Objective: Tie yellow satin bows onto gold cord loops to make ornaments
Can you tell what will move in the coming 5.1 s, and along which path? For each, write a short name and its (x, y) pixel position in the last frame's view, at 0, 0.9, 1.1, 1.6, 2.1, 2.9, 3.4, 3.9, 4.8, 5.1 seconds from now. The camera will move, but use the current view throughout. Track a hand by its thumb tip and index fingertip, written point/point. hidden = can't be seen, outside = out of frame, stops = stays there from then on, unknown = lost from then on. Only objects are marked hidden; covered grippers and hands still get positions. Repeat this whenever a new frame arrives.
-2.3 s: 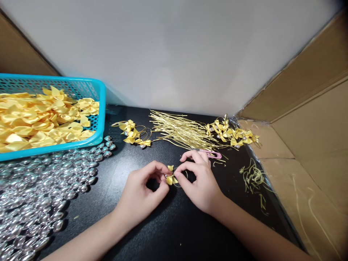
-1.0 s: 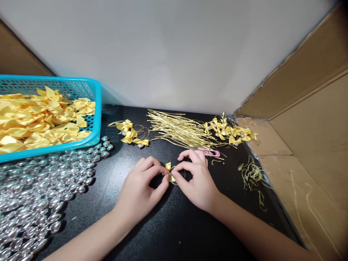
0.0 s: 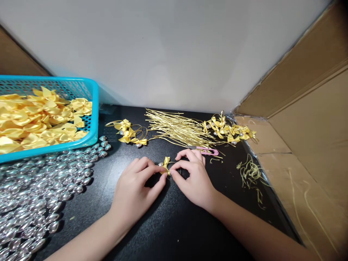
yellow satin bow with gold cord loop: (166, 166) (169, 167) (169, 166) (169, 169) (170, 176) (170, 174) (170, 174) (170, 172) (170, 168) (170, 168)

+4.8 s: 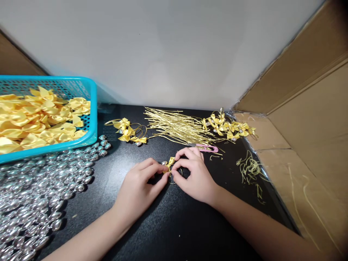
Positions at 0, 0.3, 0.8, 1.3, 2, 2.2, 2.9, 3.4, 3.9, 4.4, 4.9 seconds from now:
yellow satin bow with gold cord loop: (170, 165) (170, 165) (170, 165) (170, 165) (168, 171) (169, 170) (175, 177) (172, 177) (168, 173) (170, 179) (167, 182)
pink thread snips: (207, 148) (207, 148) (207, 148) (207, 148) (207, 148) (207, 148) (207, 148) (207, 148) (202, 146) (208, 134) (187, 169)
left hand: (167, 173)/(169, 174) (167, 173)/(170, 172) (167, 173)/(170, 173) (166, 174)/(166, 177) (167, 173)/(167, 175) (167, 174)/(167, 175) (170, 177)/(172, 177) (168, 174)/(169, 181) (165, 169)/(168, 175) stops
right hand: (174, 171)/(173, 175) (174, 171)/(172, 175) (173, 170)/(172, 173) (173, 168)/(173, 173) (172, 171)/(173, 175) (171, 171)/(174, 175) (171, 171)/(177, 180) (179, 159)/(178, 161) (199, 147)/(199, 147) (208, 132)/(204, 138) (186, 168)/(190, 177)

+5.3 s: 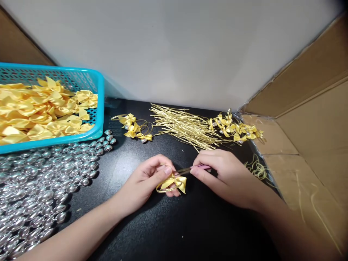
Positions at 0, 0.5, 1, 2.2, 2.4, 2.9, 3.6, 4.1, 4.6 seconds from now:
yellow satin bow with gold cord loop: (173, 183) (174, 184) (174, 185) (173, 183) (173, 185) (175, 193) (184, 187) (190, 216) (197, 208)
pink thread snips: (195, 169) (191, 169) (189, 170) (203, 140) (201, 141) (211, 146) stops
left hand: (175, 168)/(173, 174) (174, 169)/(173, 175) (174, 170)/(173, 175) (170, 166)/(170, 170) (173, 167)/(171, 171) (180, 177)/(175, 183) (181, 195)/(184, 176) (166, 231)/(198, 223) (157, 238)/(205, 246)
right hand: (190, 169)/(196, 178) (186, 169)/(191, 179) (185, 169)/(191, 179) (200, 143)/(202, 141) (197, 144)/(199, 143) (174, 178)/(167, 168) (245, 154)/(244, 162) unknown

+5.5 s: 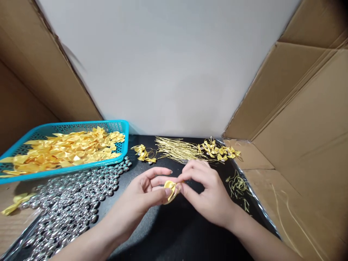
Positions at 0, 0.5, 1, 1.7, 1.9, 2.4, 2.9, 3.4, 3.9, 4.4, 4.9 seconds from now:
yellow satin bow with gold cord loop: (171, 190) (175, 187) (175, 175) (181, 178) (182, 186) hidden hidden hidden hidden hidden hidden
left hand: (173, 185)/(170, 174) (173, 180)/(171, 184) (167, 171)/(166, 175) (166, 178)/(169, 167) (171, 180)/(179, 171) (158, 166)/(158, 156) (148, 148)/(148, 141) (139, 144)/(138, 136) (162, 168)/(162, 158) (164, 190)/(171, 182) (173, 199)/(178, 188)
right hand: (179, 184)/(175, 185) (176, 178)/(181, 180) (180, 170)/(184, 174) (183, 169)/(186, 173) (184, 177)/(186, 179) (192, 175)/(191, 169) (205, 176)/(202, 175) (195, 170)/(194, 172) (169, 188)/(168, 192) (174, 181)/(176, 186) (170, 177)/(171, 180)

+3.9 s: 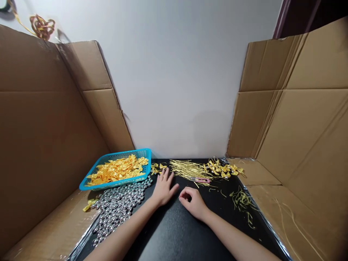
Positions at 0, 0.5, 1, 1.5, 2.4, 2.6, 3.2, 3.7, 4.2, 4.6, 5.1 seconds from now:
yellow satin bow with gold cord loop: hidden hidden hidden hidden (163, 176) (163, 179) (164, 184) stops
left hand: (176, 184)/(175, 176) (178, 201)/(182, 195) (184, 206)/(187, 197) (186, 211)/(189, 202) (164, 180)/(164, 180) (161, 182)/(164, 189) (161, 185)/(162, 197) (158, 187)/(161, 199) (161, 184)/(159, 200) stops
right hand: (181, 198)/(180, 201) (185, 193)/(186, 196) (181, 190)/(183, 193) (181, 191)/(181, 186) (169, 175)/(167, 176) (169, 176)/(167, 178) (172, 180)/(169, 185) (171, 182)/(172, 187) (170, 182)/(170, 185) (173, 181)/(170, 186) (175, 179)/(173, 184)

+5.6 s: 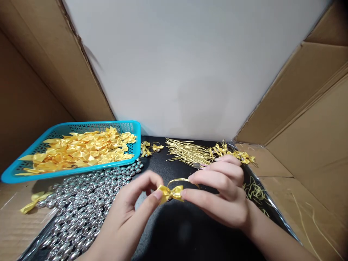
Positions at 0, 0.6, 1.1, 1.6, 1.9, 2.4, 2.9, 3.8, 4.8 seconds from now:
yellow satin bow with gold cord loop: (170, 194) (170, 199) (169, 192) (169, 192) (170, 193) (171, 196) (175, 188) (202, 165) (154, 170)
left hand: (161, 188)/(163, 199) (166, 184)/(156, 210) (153, 184)/(151, 211) (150, 184)/(148, 208) (149, 185)/(147, 207) (153, 191)/(153, 213) (153, 172)/(149, 184) (158, 157)/(155, 151) (155, 174)/(157, 174)
right hand: (190, 187)/(182, 194) (183, 194)/(184, 204) (192, 193)/(192, 201) (195, 190)/(191, 197) (196, 189)/(192, 196) (192, 194)/(190, 202) (196, 185)/(192, 192) (210, 162)/(210, 168) (158, 155)/(159, 149)

